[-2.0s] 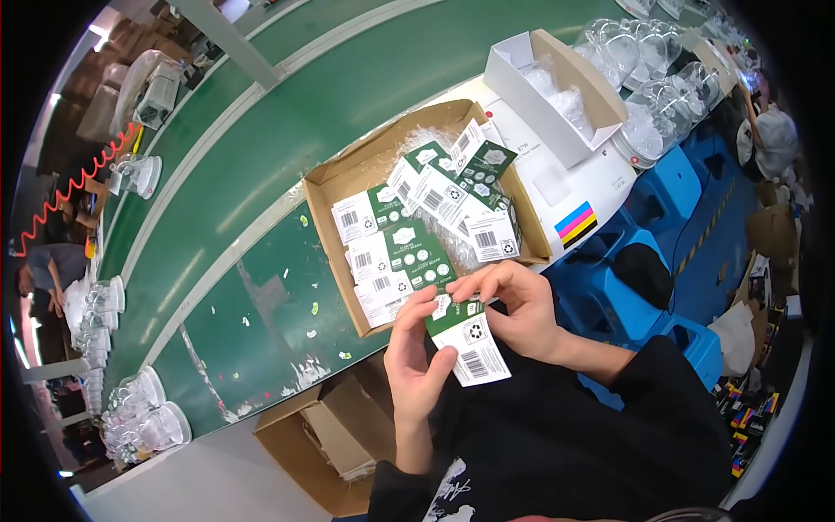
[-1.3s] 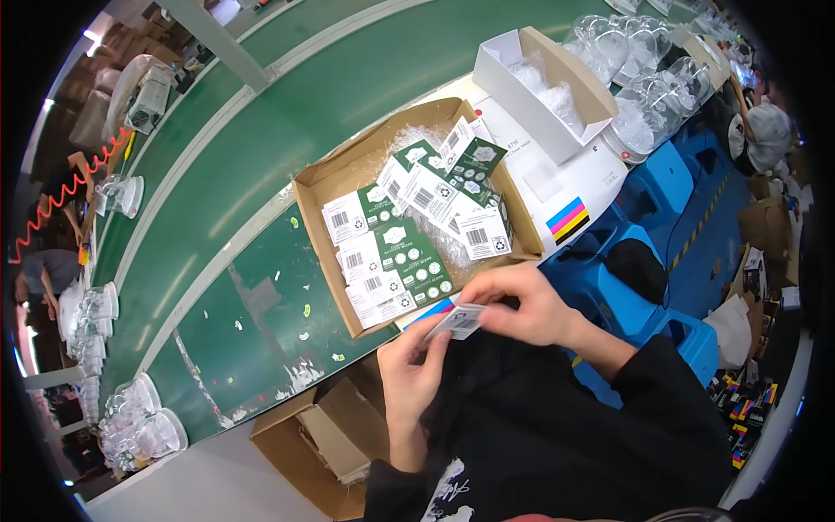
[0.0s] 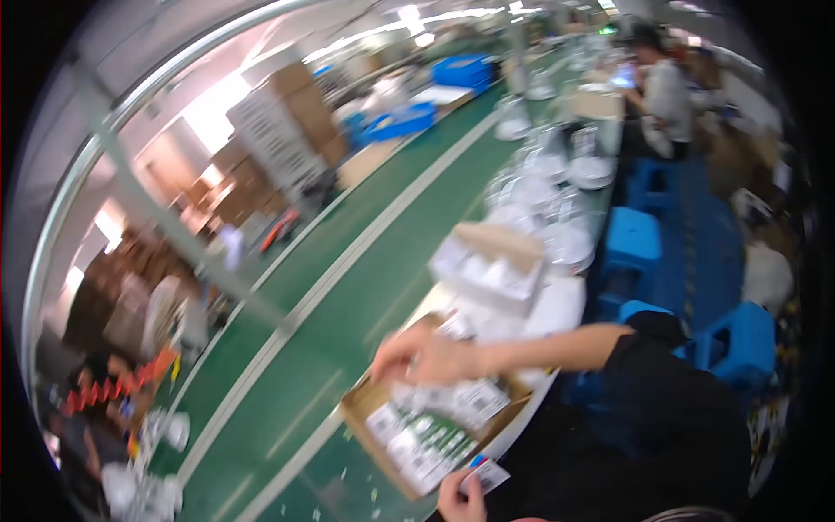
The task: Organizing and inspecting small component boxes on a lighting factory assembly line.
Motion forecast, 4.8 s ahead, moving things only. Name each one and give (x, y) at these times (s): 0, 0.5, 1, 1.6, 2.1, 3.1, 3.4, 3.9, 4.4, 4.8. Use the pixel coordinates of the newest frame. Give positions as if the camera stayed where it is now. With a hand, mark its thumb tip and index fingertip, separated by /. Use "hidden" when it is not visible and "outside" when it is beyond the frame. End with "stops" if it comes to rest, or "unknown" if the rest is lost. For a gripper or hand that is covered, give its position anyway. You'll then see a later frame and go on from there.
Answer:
green and white folded hang tag: (485, 476) (496, 467) (496, 460) (497, 450) (500, 467) (496, 457) (486, 461) (505, 466) stops
left hand: (479, 474)/(469, 465) (474, 461)/(477, 452) (482, 441)/(484, 432) (482, 442)/(482, 434) (478, 454)/(479, 451) (479, 455)/(457, 447) (475, 462)/(466, 455) (493, 463)/(494, 457) (497, 465)/(498, 460) (499, 466)/(501, 460)
right hand: (395, 382)/(384, 380) (484, 429)/(467, 416) (470, 428)/(465, 426) (480, 420)/(474, 419) (482, 437)/(472, 434) (505, 453)/(500, 451) (506, 449)/(501, 448) (499, 447)/(493, 448) (500, 448)/(497, 452) (500, 449)/(498, 453)

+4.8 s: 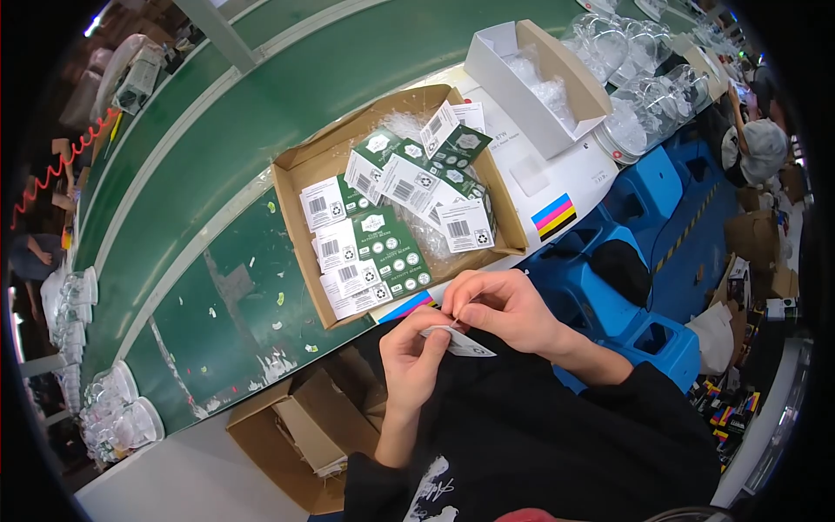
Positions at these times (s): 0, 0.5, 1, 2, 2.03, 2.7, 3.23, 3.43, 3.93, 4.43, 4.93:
green and white folded hang tag: (461, 342) (462, 342) (461, 343) (455, 348) (454, 347) (455, 346) (453, 334) (449, 323) hidden hidden hidden
thin clear plastic tag fastener: (457, 321) (457, 317) (455, 318) (456, 324) (455, 323) (451, 321) (444, 311) (438, 307) hidden hidden hidden
left hand: (448, 331)/(453, 323) (449, 329)/(454, 321) (446, 327)/(453, 323) (450, 333)/(453, 326) (448, 333)/(452, 326) (450, 329)/(454, 322) (442, 319)/(430, 315) (441, 312)/(431, 309) (415, 292)/(410, 290) (413, 297)/(410, 297) (428, 290)/(427, 274)
right hand: (462, 312)/(456, 316) (459, 309)/(459, 316) (458, 314)/(456, 315) (459, 318)/(461, 318) (460, 317)/(460, 318) (457, 320)/(455, 319) (453, 311)/(445, 308) (449, 306)/(442, 304) (456, 283)/(445, 272) (443, 297)/(433, 290) (448, 293)/(439, 286)

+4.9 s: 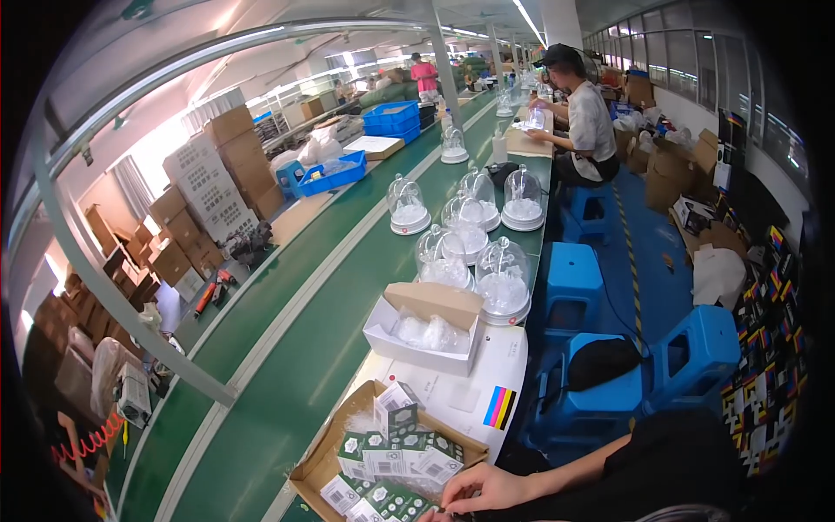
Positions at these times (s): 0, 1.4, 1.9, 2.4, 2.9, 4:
left hand: (445, 512)/(438, 503) (447, 517)/(434, 509) (446, 516)/(435, 507) (440, 519)/(427, 509) (436, 521)/(425, 513) (407, 503)/(395, 496)
right hand: (452, 509)/(444, 508) (449, 512)/(442, 513) (448, 512)/(443, 512) (452, 517)/(446, 516) (454, 514)/(446, 512) (419, 501)/(414, 499)

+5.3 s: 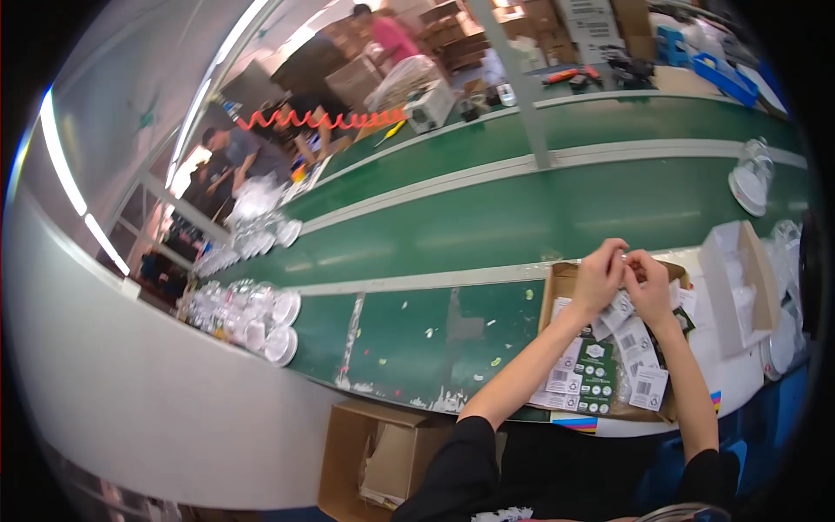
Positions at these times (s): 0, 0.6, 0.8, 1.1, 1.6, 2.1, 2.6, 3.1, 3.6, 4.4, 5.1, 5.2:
green and white folded hang tag: (616, 308) (623, 272) (622, 269) (624, 274) (628, 281) (629, 281) (618, 279) stops
right hand: (622, 266)/(623, 265) (641, 251)/(640, 250) (636, 251)/(636, 251) (632, 256)/(633, 257) (637, 255)/(637, 257) (636, 258)/(636, 259) (629, 258)/(630, 259) stops

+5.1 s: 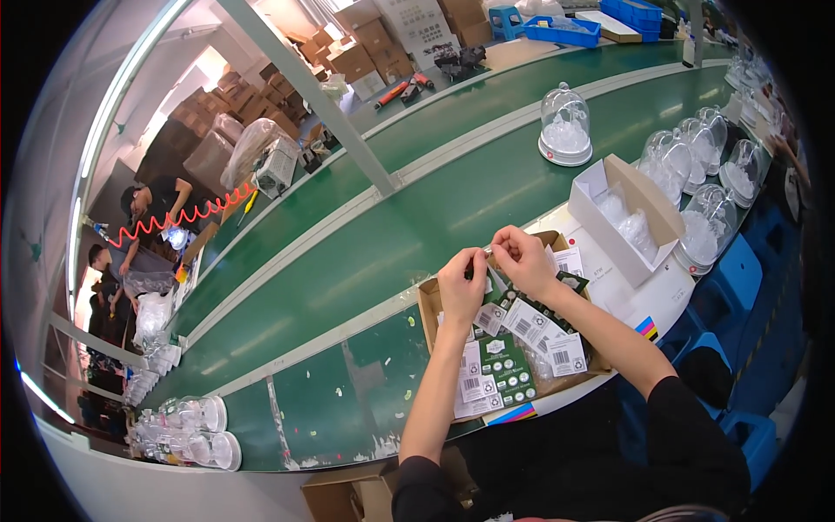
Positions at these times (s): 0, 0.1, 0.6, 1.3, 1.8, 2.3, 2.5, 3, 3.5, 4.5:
green and white folded hang tag: (493, 274) (493, 273) (491, 275) (489, 277) (492, 275) (502, 270) (503, 270) (492, 275) (484, 291) (496, 170)
thin clear plastic tag fastener: (488, 251) (487, 248) (485, 250) (485, 253) (486, 252) (495, 244) (494, 246) (484, 249) (492, 207) (505, 130)
left hand: (479, 251)/(481, 251) (481, 252)/(481, 252) (479, 252)/(480, 253) (477, 252)/(479, 253) (478, 251)/(480, 252) (490, 249)/(490, 249) (488, 251)/(488, 252) (481, 253)/(481, 252) (473, 266)/(474, 261) (494, 141)/(493, 139)

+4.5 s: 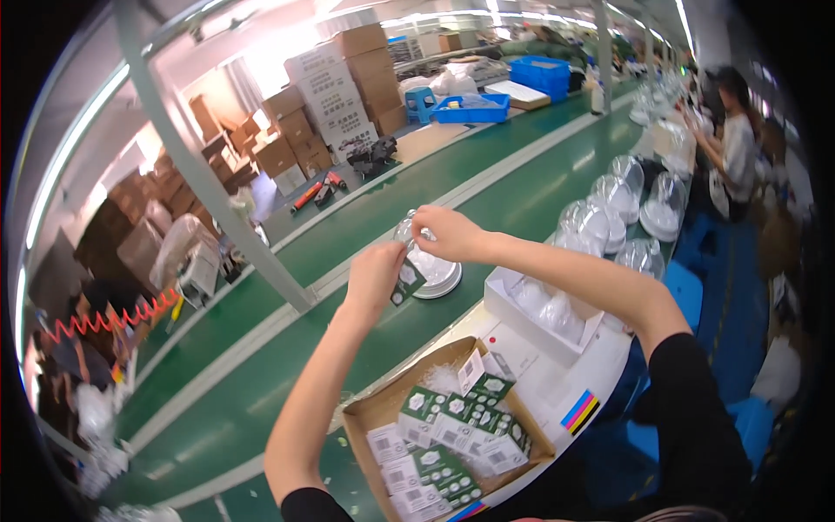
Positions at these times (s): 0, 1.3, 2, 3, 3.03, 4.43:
green and white folded hang tag: (406, 281) (413, 252) (403, 248) (323, 212) (323, 212) hidden
clear dome lamp with white base: (429, 258) (429, 258) (429, 258) (319, 231) (316, 234) (300, 309)
thin clear plastic tag fastener: (412, 238) (402, 222) (403, 226) hidden hidden hidden
left hand: (402, 251)/(401, 248) (398, 231)/(392, 218) (392, 229)/(395, 223) (328, 224)/(314, 212) (329, 223)/(315, 211) (377, 423)/(381, 418)
right hand: (418, 241)/(420, 239) (409, 224)/(417, 229) (407, 216)/(404, 224) (446, 323)/(439, 273) (446, 320)/(439, 271) (440, 484)/(444, 477)

